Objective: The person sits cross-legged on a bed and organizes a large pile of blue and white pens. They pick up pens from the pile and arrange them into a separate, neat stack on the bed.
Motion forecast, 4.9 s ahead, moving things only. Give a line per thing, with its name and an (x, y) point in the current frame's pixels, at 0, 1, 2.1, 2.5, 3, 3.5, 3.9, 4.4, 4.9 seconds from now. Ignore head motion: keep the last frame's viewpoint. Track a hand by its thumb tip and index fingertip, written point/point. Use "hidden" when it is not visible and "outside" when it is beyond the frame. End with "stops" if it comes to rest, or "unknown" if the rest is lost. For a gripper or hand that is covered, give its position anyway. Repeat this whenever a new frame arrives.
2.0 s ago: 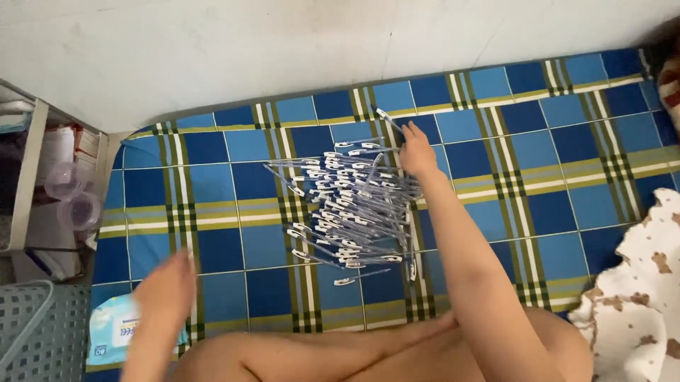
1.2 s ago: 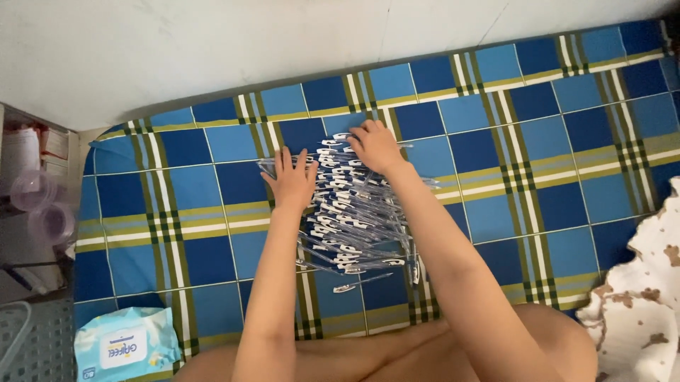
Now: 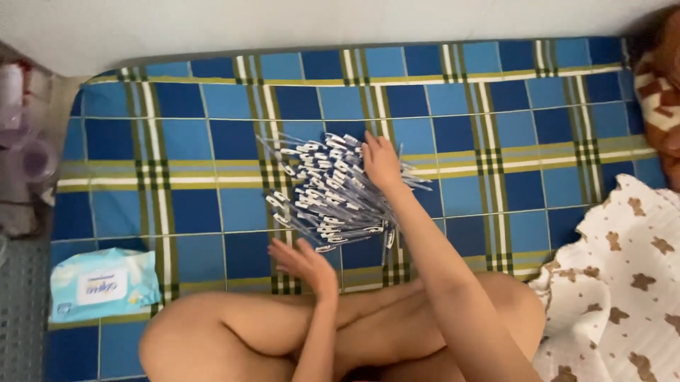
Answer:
large pile of blue and white pens: (335, 193) (358, 188) (372, 187) (373, 191) (373, 191) (373, 191) (379, 191) (385, 193) (404, 190)
left hand: (299, 240)/(273, 238) (345, 184)/(327, 167) (308, 118)/(336, 95) (304, 124)/(303, 119) (295, 203)/(283, 192) (313, 192)/(293, 185) (328, 193)/(314, 185) (356, 195)/(337, 174) (377, 189)/(360, 169)
right hand: (364, 143)/(365, 133) (384, 161)/(382, 166) (429, 175)/(439, 171) (425, 190)/(429, 186) (421, 207)/(427, 199) (357, 274)/(364, 277) (377, 260)/(391, 280) (365, 268)/(377, 282) (382, 258)/(393, 276)

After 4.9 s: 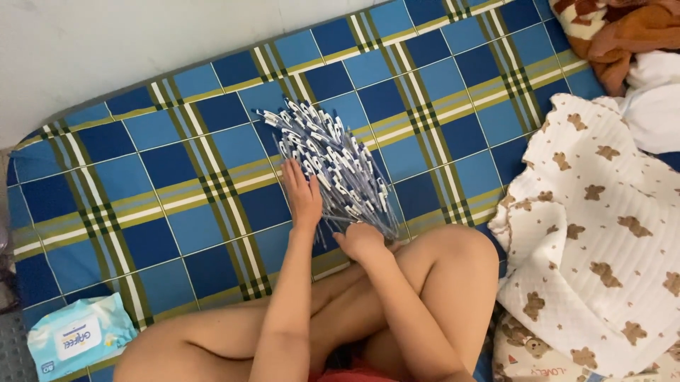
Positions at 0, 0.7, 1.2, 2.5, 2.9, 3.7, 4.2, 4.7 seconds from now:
large pile of blue and white pens: (335, 168) (349, 161) (337, 166) stops
clear pen with white clip: hidden hidden (329, 224) (288, 259) (289, 260) (249, 236) (241, 225) (251, 202)
left hand: (312, 174)/(292, 158) (333, 173)/(317, 156) (293, 254)/(298, 243) (296, 254)/(298, 246) (297, 255)/(300, 248) (255, 235)/(254, 226) (248, 223)/(246, 224) (275, 207)/(252, 195)
right hand: (335, 238)/(352, 252) (361, 219)/(361, 221) (332, 220)/(329, 211) (296, 229)/(292, 234) (338, 189)/(332, 198) (265, 228)/(270, 224) (277, 203)/(276, 209) (283, 185)/(268, 176)

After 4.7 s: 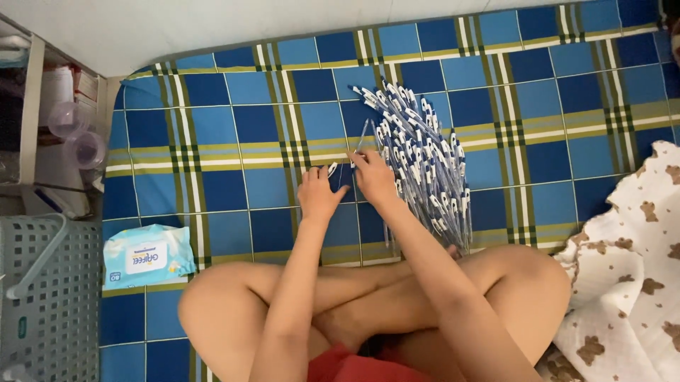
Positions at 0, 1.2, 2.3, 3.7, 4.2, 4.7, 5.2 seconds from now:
clear pen with white clip: (326, 176) (289, 197) stops
clear pen with white clip: (360, 143) (355, 245) (317, 219) (320, 190) (307, 187) stops
clear pen with white clip: hidden hidden hidden hidden (358, 196) (353, 220) (344, 223)
left hand: (346, 187)/(327, 170) (363, 239)/(361, 222) (320, 214)/(318, 207) (334, 192)/(323, 176) (317, 186)/(313, 173) (355, 222)/(358, 208) (343, 225)/(347, 214)
right hand: (359, 167)/(348, 155) (371, 210)/(364, 212) (371, 193)/(364, 194) (363, 209)/(371, 206) (365, 204)/(367, 199) (368, 192)/(362, 195) (382, 181)/(375, 183)

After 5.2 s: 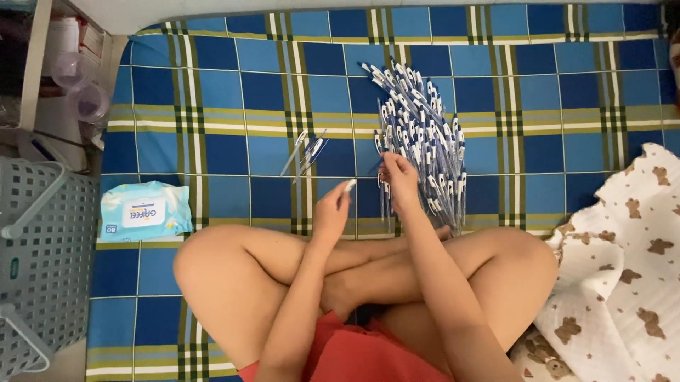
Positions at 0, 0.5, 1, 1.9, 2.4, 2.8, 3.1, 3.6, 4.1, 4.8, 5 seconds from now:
clear pen with white clip: (346, 191) (312, 177) (310, 163) (306, 161) (299, 176) (295, 184) (296, 183) (292, 180) (305, 159) (323, 159) (323, 159)
left hand: (346, 192)/(351, 183) (313, 178)/(315, 170) (308, 170)/(313, 163) (310, 164)/(310, 158) (302, 179)/(299, 173) (300, 184)/(296, 175) (303, 179)/(298, 170) (301, 176)/(290, 167) (315, 164)/(311, 152) (350, 182)/(350, 179) (361, 194)/(360, 183)
right hand: (387, 153)/(379, 155) (352, 167)/(353, 170) (369, 163)/(367, 159) (372, 190)/(372, 190) (379, 194)/(384, 192) (382, 196)/(387, 193) (382, 196)/(386, 193) (382, 189)/(388, 190) (379, 191)/(389, 197) (354, 184)/(354, 182) (360, 174)/(364, 178)

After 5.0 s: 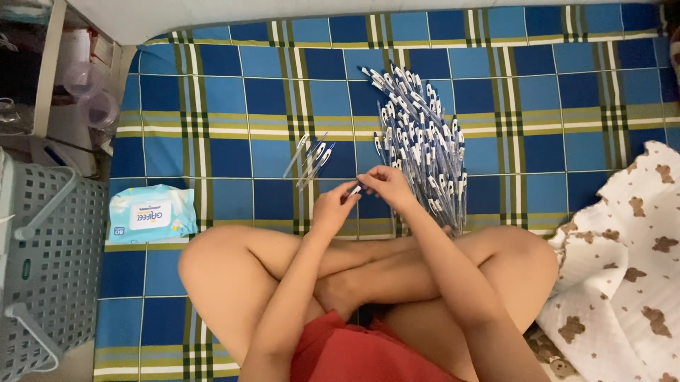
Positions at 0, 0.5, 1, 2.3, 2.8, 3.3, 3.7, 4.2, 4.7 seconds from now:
clear pen with white clip: (350, 194) (346, 192) (326, 180) (325, 170) stops
clear pen with white clip: hidden hidden hidden hidden (357, 180) (354, 188) (352, 187) (340, 186) (342, 182)
left hand: (360, 195)/(359, 185) (354, 192)/(357, 183) (330, 180)/(333, 172) (333, 171)/(328, 156) (364, 186)/(362, 176) (358, 191)/(361, 185) (354, 189)/(358, 183) (342, 187)/(343, 182) (348, 182)/(344, 180)
right hand: (359, 176)/(363, 180) (367, 169)/(361, 169) (363, 168)/(362, 165) (386, 189)/(391, 181) (364, 177)/(367, 173) (369, 165)/(367, 164) (368, 162)/(364, 162) (367, 162)/(372, 169) (377, 161)/(378, 161)

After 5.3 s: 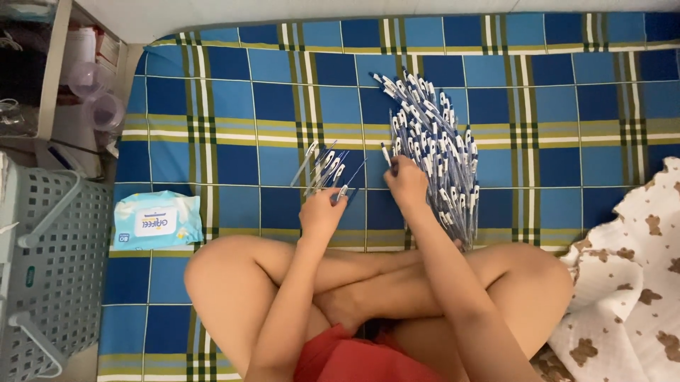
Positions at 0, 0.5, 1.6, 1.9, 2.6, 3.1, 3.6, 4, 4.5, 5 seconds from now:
clear pen with white clip: (340, 197) (346, 196) (356, 193) stops
clear pen with white clip: (388, 160) (388, 170) (361, 203) (362, 202) (337, 194) (339, 193) (339, 188) (343, 184) stops
clear pen with white clip: hidden hidden hidden hidden hidden hidden (400, 188) (376, 205) (360, 201) (359, 201)
left hand: (344, 197)/(340, 192) (351, 196)/(346, 182) (362, 208)/(365, 197) (363, 208)/(366, 194) (342, 199)/(340, 190) (339, 198)/(340, 188) (336, 199)/(338, 183) (361, 193)/(357, 183) (364, 206)/(370, 199) (359, 205)/(365, 197)
right hand: (390, 170)/(392, 162) (387, 178)/(388, 168) (369, 178)/(372, 185) (379, 171)/(377, 175) (378, 175)/(385, 175) (403, 186)/(405, 182) (399, 191)/(402, 183) (383, 188)/(383, 175) (378, 174)/(372, 177) (377, 175)/(372, 177)

